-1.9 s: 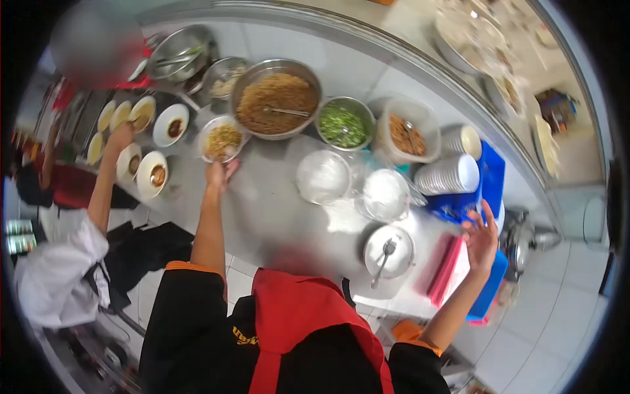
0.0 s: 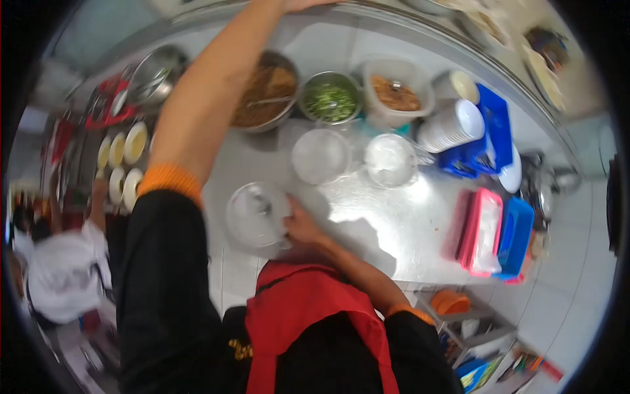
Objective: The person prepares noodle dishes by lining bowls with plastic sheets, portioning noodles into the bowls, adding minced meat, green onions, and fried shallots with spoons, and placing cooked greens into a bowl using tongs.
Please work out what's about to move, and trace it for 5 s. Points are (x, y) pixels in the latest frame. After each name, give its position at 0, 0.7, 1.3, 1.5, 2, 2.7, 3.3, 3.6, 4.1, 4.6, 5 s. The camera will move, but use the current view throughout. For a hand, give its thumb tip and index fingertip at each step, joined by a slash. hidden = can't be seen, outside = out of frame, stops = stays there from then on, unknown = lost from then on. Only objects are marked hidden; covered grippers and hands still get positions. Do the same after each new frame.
white plate with spoon and fork: (259, 214) (213, 181) stops
clear plastic sheet: hidden (490, 151) (490, 151) (490, 151) (486, 139) (495, 209) (496, 194) (502, 191) (496, 190) (471, 215) (465, 216)
clear plastic sheet: hidden (490, 151) (490, 151) (490, 151) (486, 138) (484, 212) (431, 196) (443, 233) stops
left hand: outside (308, 28)/(319, 35) (330, 271)/(328, 255) (321, 261)/(320, 241) (381, 252)/(380, 239) (503, 207)/(499, 206) (455, 183)/(448, 181) (485, 202)/(481, 184) (491, 202)/(489, 201) (482, 232)/(472, 199) (469, 209)/(467, 202)
right hand: (278, 219)/(276, 196) (285, 180)/(286, 167) (359, 282)/(356, 275) (372, 282)/(370, 284) (501, 154)/(501, 153) (521, 226)/(516, 228) (518, 197)/(510, 199) (518, 204)/(511, 204) (514, 207)/(516, 199) (491, 215)/(486, 214) (492, 218)/(491, 220)

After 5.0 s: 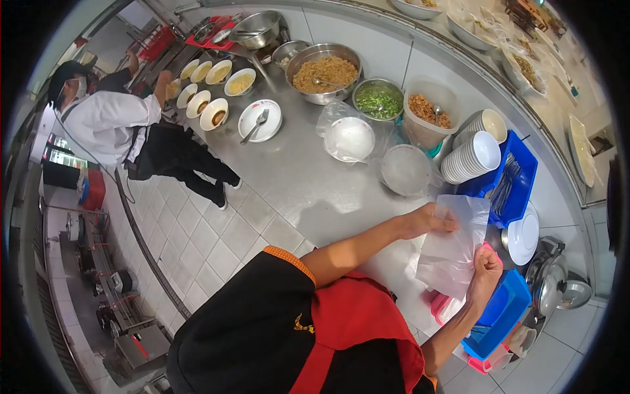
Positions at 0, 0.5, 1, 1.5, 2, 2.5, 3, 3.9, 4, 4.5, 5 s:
clear plastic sheet: (453, 244) (447, 236) (443, 235) (438, 229) (431, 220) (438, 224) (429, 237) (513, 165) (518, 166) (515, 171) (515, 171)
clear plastic sheet: (425, 263) (425, 263) (425, 263) (425, 263) (425, 263) (425, 263) (425, 263) (425, 263) (425, 263) (425, 263) (432, 251)
left hand: (454, 228)/(457, 225) (444, 244)/(436, 224) (443, 235)/(441, 237) (439, 217)/(438, 216) (433, 201)/(438, 194) (422, 203)/(419, 194) (413, 198)/(416, 198) (500, 106)/(498, 99) (513, 122)/(514, 112) (442, 242)/(446, 230) (438, 241)/(438, 237)
right hand: (477, 250)/(475, 253) (445, 235)/(447, 238) (436, 240)/(444, 246) (446, 237)/(450, 226) (444, 228)/(437, 219) (447, 235)/(450, 240) (475, 236)/(475, 248) (550, 187)/(549, 191) (545, 182)/(547, 189) (449, 273)/(454, 268) (432, 276)/(443, 269)

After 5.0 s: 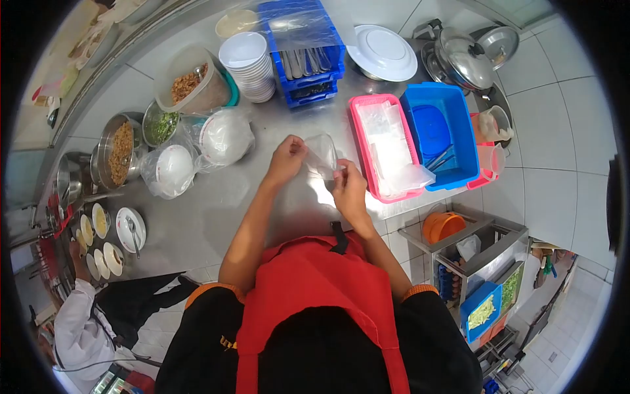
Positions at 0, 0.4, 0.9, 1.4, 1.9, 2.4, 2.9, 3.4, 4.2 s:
clear plastic sheet: (321, 158) (296, 152) (292, 133) (291, 127) (289, 131) (274, 144) (309, 186) (298, 161) (267, 94)
left hand: (307, 150)/(304, 147) (282, 161)/(278, 143) (256, 140)/(265, 140) (249, 133)/(256, 133) (275, 142)/(281, 140) (312, 182)/(291, 136) (289, 170)/(292, 158) (286, 167)/(275, 157) (197, 90)/(202, 88)
right hand: (337, 179)/(339, 163) (308, 166)/(305, 147) (323, 115)/(316, 118) (320, 118)/(318, 116) (325, 105)/(333, 95) (303, 153)/(300, 145) (306, 160)/(308, 165) (300, 160)/(310, 160) (336, 32)/(336, 38)

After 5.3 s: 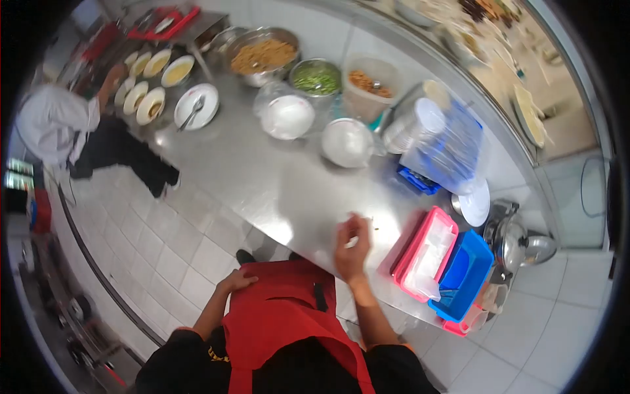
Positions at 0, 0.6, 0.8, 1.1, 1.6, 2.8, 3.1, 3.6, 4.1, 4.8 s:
left hand: (258, 278)/(250, 272) (231, 313)/(225, 303) (226, 305)/(223, 298) (232, 289)/(229, 284) (233, 282)/(230, 277) (218, 254)/(214, 248) (221, 254)/(218, 249) (213, 243)/(209, 238) (230, 235)/(227, 229) (232, 247)/(228, 239)
right hand: (340, 227)/(348, 219) (250, 254)/(246, 245) (258, 252)/(254, 244) (297, 241)/(295, 231) (310, 216)/(324, 209) (251, 145)/(251, 134) (229, 182)/(225, 172) (203, 189)/(202, 187) (201, 187)/(199, 181) (251, 127)/(252, 115)

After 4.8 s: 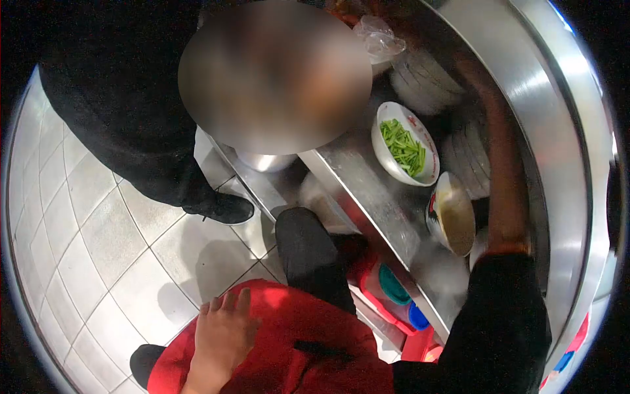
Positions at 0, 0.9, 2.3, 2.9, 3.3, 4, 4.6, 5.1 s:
clear plastic sheet: hidden hidden hidden (588, 209) (588, 209) (595, 203) (586, 164) hidden
white bowl with red rim pattern: hidden hidden (413, 188) hidden (575, 131) (570, 117) stops
white bowl with red rim pattern: hidden hidden (434, 176) hidden (600, 202) (588, 201) stops
left hand: (260, 324)/(246, 298) (253, 335)/(240, 319) (445, 130)/(443, 143) unknown
right hand: (456, 58)/(458, 47) (437, 63)/(438, 56) (423, 237)/(425, 229) unknown

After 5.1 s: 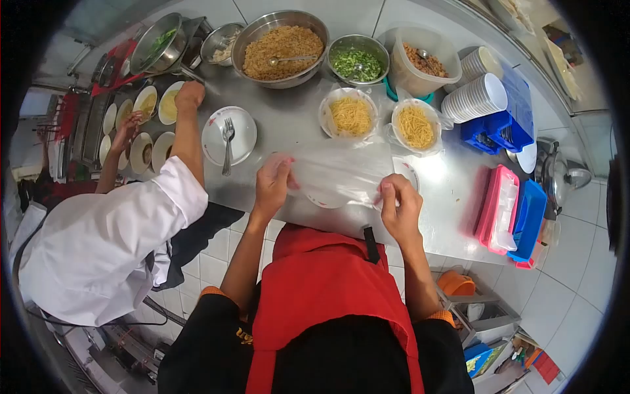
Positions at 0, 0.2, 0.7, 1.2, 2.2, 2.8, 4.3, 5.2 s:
clear plastic sheet: (517, 98) (517, 98) (517, 98) (510, 95) (410, 180) (399, 190) (381, 155) (381, 155)
clear plastic sheet: (337, 177) (328, 193) (340, 184) (330, 181) (323, 179) stops
white bowl with red rim pattern: (327, 185) (327, 185) (339, 182) (334, 180) (327, 177) stops
white bowl with red rim pattern: (396, 179) (396, 179) (396, 179) (396, 179) (396, 179) (396, 190) (392, 166) (392, 166)
metal serving spoon: (290, 60) (290, 60) (290, 60) (290, 60) (290, 60) (290, 60) (279, 60) (284, 36)
left hand: (289, 160)/(295, 163) (289, 156)/(289, 157) (338, 186)/(344, 169) (365, 187)/(369, 163) (402, 160)/(401, 161) (396, 181)/(400, 168) (252, 77)/(243, 77) (253, 78)/(245, 77)
right hand: (384, 183)/(384, 179) (383, 184)/(375, 172) (364, 191)/(371, 164) (522, 143)/(532, 130) (451, 184)/(458, 179) (426, 188)/(437, 172) (296, 58)/(292, 53) (301, 34)/(295, 34)

